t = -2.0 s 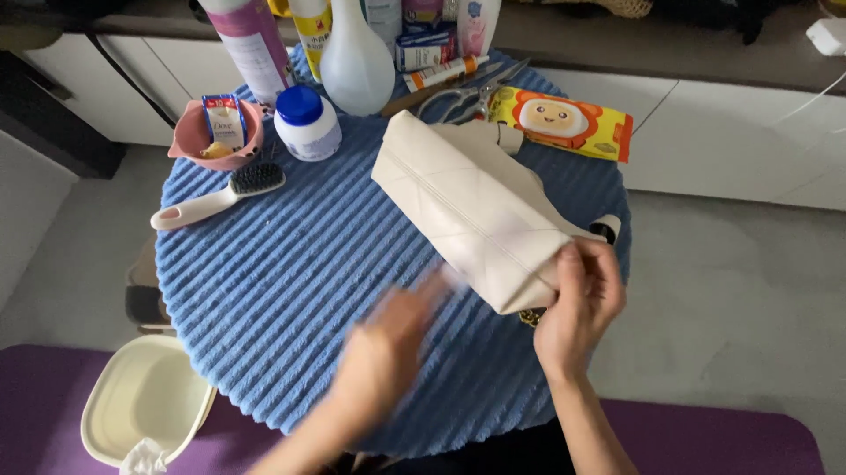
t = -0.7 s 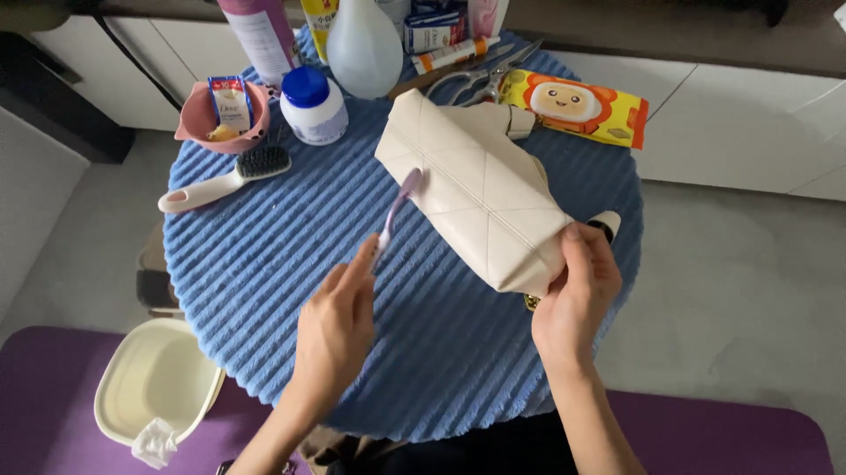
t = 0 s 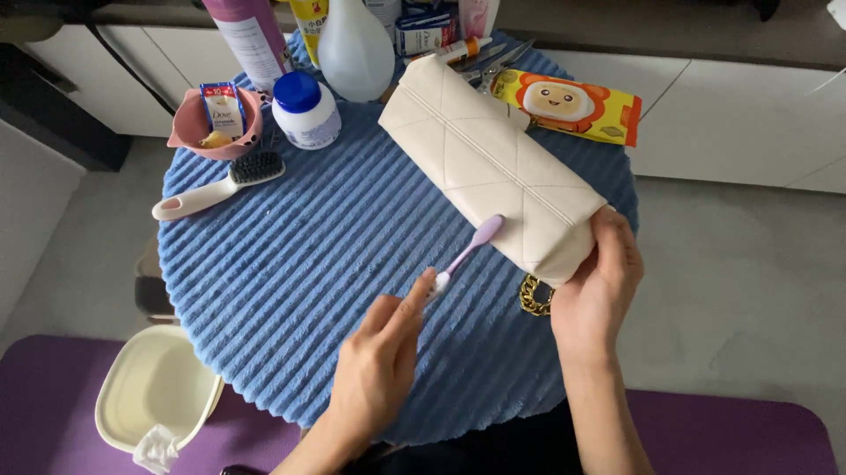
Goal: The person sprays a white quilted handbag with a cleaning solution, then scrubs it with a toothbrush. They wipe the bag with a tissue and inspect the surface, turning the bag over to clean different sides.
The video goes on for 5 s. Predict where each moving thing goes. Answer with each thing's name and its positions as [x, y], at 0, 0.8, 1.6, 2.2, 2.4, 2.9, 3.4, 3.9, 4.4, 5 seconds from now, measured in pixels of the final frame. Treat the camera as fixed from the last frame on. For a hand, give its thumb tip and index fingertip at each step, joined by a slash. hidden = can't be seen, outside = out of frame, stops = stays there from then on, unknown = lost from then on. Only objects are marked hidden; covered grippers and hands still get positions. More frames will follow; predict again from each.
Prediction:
white quilted handbag: [492, 168] [502, 175] [488, 205] [493, 215] [490, 217] [486, 211] [491, 211] [495, 198] [503, 184] [495, 192]
purple toothbrush: [440, 281] [366, 175] [414, 236] [434, 260] [397, 239] [415, 255] [366, 225] [377, 208] [312, 208] [208, 221]
left hand: [417, 325]/[432, 281] [362, 225]/[371, 181] [377, 270]/[404, 231] [398, 296]/[420, 256] [371, 274]/[388, 235] [387, 303]/[408, 261] [360, 274]/[363, 230] [371, 263]/[379, 221] [310, 255]/[304, 209] [194, 249]/[195, 233]
right hand: [601, 217]/[587, 226] [611, 210]/[593, 218] [582, 240]/[568, 251] [548, 271]/[546, 261] [548, 270]/[546, 263] [567, 250]/[559, 252] [579, 245]/[571, 250] [602, 233]/[587, 244] [609, 233]/[596, 246] [596, 234]/[584, 240]

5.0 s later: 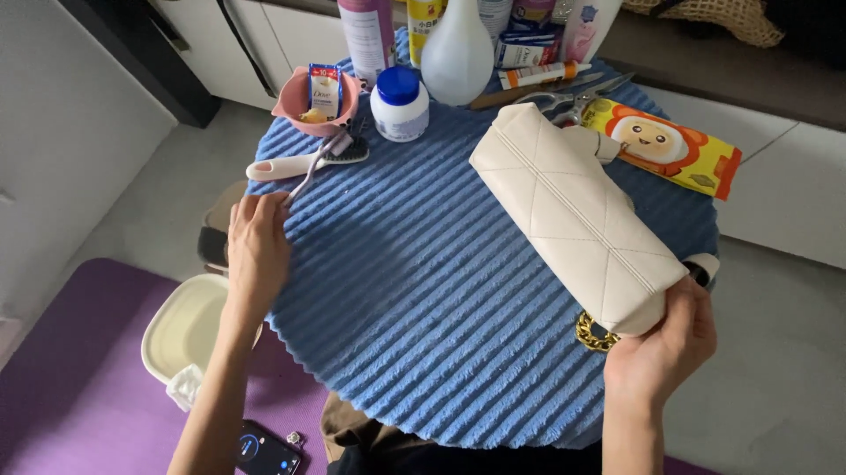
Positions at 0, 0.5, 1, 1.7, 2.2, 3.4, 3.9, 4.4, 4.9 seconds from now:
white quilted handbag: [576, 216] [569, 219] [544, 242] [544, 242] [544, 242] [544, 242] [544, 242] [544, 242] [577, 227]
purple toothbrush: [299, 189] [321, 189] stops
white tissue: [185, 387] [185, 387] [185, 387] [185, 387] [185, 387] [185, 387] [183, 381] [140, 275] [593, 299]
left hand: [281, 211]/[285, 197] [310, 195]/[301, 193] [399, 219]/[412, 199] [642, 341]/[618, 297] [603, 293]/[587, 231] [134, 288]/[116, 271] [185, 368]/[164, 387] [128, 262]/[140, 276] [574, 344]/[612, 317]
right hand: [682, 280]/[667, 283] [672, 280]/[659, 286] [620, 278]/[601, 272] [550, 87]/[554, 79] [540, 90]/[541, 78] [489, 142]/[493, 126] unknown

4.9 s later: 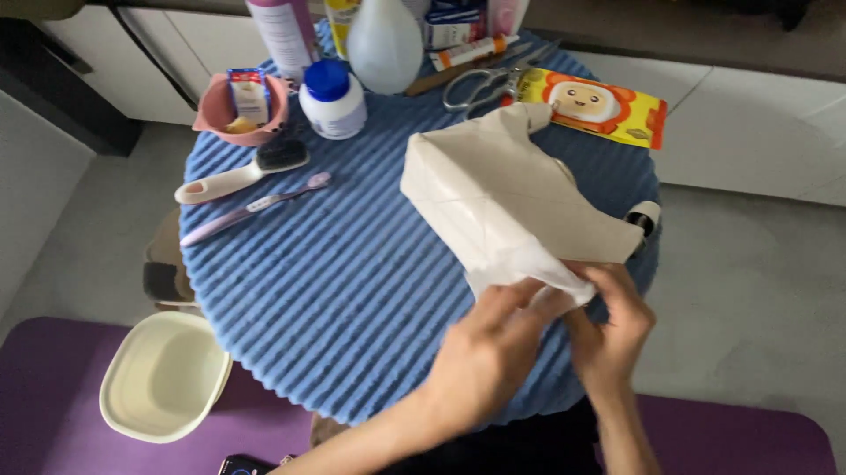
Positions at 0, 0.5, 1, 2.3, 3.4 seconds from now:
white quilted handbag: [513, 205] [521, 210] [520, 215] [526, 215] [528, 210]
white tissue: [531, 274] [563, 262] [516, 225] [450, 182] [424, 198]
left hand: [522, 321]/[552, 289] [536, 286]/[569, 264] [501, 262]/[520, 225] [451, 215]/[456, 193] [411, 181]/[411, 186]
right hand: [566, 280]/[564, 268] [596, 275]/[586, 285] [597, 275]/[585, 280] [600, 269]/[593, 267] [606, 262]/[597, 260]

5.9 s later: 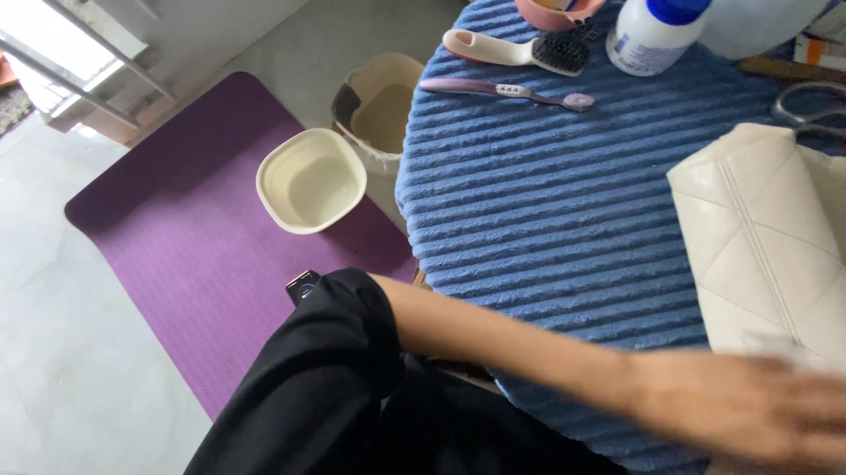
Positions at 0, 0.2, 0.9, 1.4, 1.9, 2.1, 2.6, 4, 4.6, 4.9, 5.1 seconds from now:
white quilted handbag: hidden [772, 292] [788, 294] [802, 291] [827, 293] [820, 287] [827, 287] outside outside outside outside
white tissue: [780, 350] [778, 306] [769, 160] outside [809, 314] [787, 373] [791, 410] outside outside outside outside
left hand: [802, 456]/[836, 459] [799, 278]/outside [703, 195]/[748, 169] [763, 279]/[796, 286] [752, 348]/[785, 344] [751, 400]/[758, 393] [740, 405]/[763, 416] outside outside outside outside

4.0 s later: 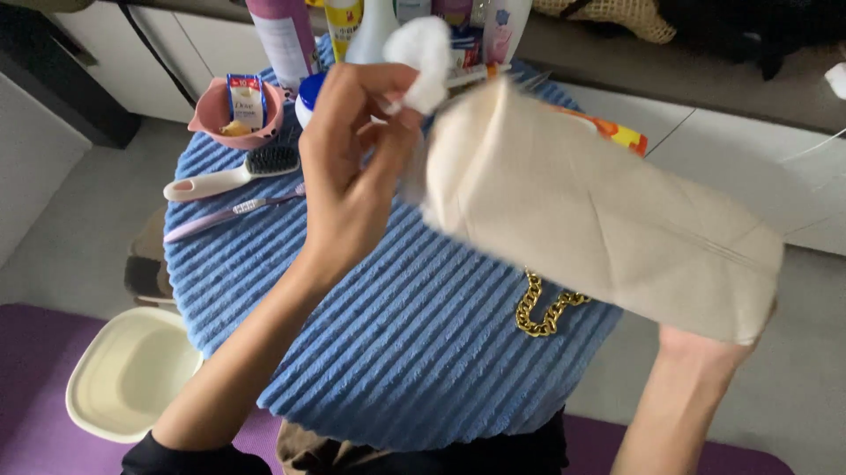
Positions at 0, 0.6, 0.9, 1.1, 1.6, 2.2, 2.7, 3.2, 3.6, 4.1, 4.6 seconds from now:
white quilted handbag: [595, 211] [579, 189] [580, 184] [585, 189] [593, 202] [591, 199] [571, 171] [587, 217] [538, 174] [506, 162] [534, 166]
white tissue: [419, 66] [428, 126] [423, 131] [417, 119] [428, 173] [415, 131] [394, 140] [641, 183] [545, 248] [474, 152] [519, 190]
left hand: [406, 110]/[417, 88] [422, 170]/[437, 138] [484, 262]/[448, 146] [467, 216]/[448, 129] [453, 209]/[445, 140] [482, 246]/[459, 155] [435, 121]/[411, 132] [591, 226]/[599, 216] [542, 285]/[557, 268] [484, 195]/[505, 180] [508, 227]/[523, 205]
right hand: [746, 235]/[729, 214] [761, 89]/[745, 113] [777, 87]/[757, 137] [839, 111]/[728, 141] [759, 156]/[745, 178] [761, 172]/[752, 200] [762, 190]/[740, 193] [661, 234]/[687, 234] [565, 260]/[597, 221] [537, 189]/[556, 161] [585, 208]/[577, 166]

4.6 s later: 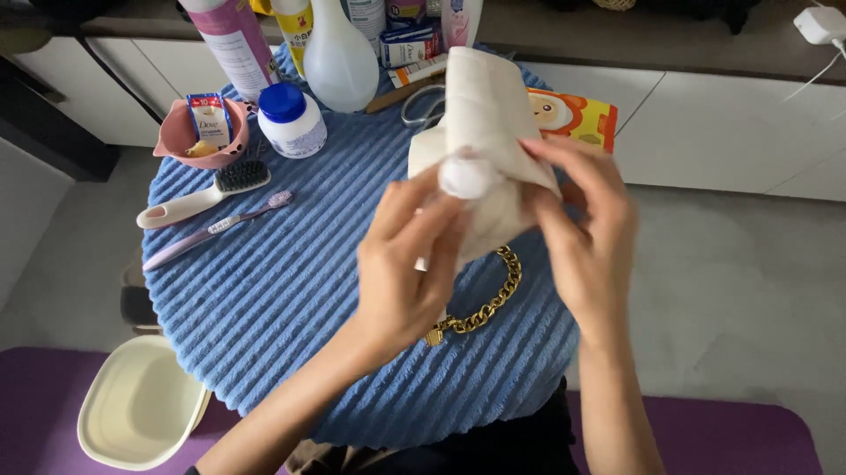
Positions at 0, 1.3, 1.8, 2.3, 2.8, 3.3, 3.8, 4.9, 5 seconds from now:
white quilted handbag: [478, 152] [541, 203] [535, 208] [525, 233] [522, 245] [524, 238] [523, 236] [478, 277] [432, 262]
white tissue: [463, 178] [523, 49] [459, 104] [438, 303] [449, 304] [452, 306] [455, 303] [380, 206] [379, 169]
left hand: [457, 216]/[469, 192] [507, 57]/[531, 68] [446, 80]/[455, 104] [471, 268]/[464, 296] [480, 271]/[469, 274] [480, 273]/[472, 273] [480, 269]/[476, 269] [432, 192]/[426, 205] [408, 159]/[384, 155]
right hand: [538, 187]/[524, 146] [647, 239]/[682, 262] [635, 238]/[645, 257] [635, 238]/[641, 317] [464, 180]/[473, 174] [557, 128]/[571, 127] [630, 169]/[597, 154] [598, 155]/[541, 144] [546, 192]/[518, 164]

